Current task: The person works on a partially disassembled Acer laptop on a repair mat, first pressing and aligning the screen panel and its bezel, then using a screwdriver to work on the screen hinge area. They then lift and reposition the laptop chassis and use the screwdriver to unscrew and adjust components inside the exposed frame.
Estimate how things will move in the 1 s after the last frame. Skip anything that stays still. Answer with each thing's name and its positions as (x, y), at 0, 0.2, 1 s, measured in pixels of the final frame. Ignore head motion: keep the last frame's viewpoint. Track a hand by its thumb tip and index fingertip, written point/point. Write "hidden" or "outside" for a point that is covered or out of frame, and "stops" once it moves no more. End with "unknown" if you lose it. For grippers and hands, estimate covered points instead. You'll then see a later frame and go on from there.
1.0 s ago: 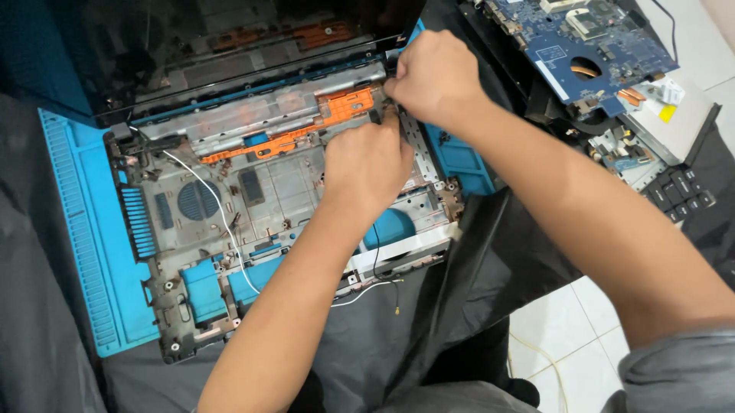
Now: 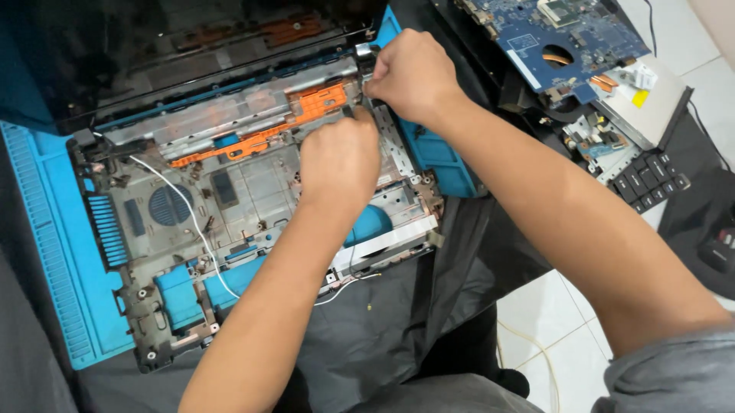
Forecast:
right hand: (371, 90)/(383, 84) (376, 96)/(385, 90) (480, 192)/(489, 153)

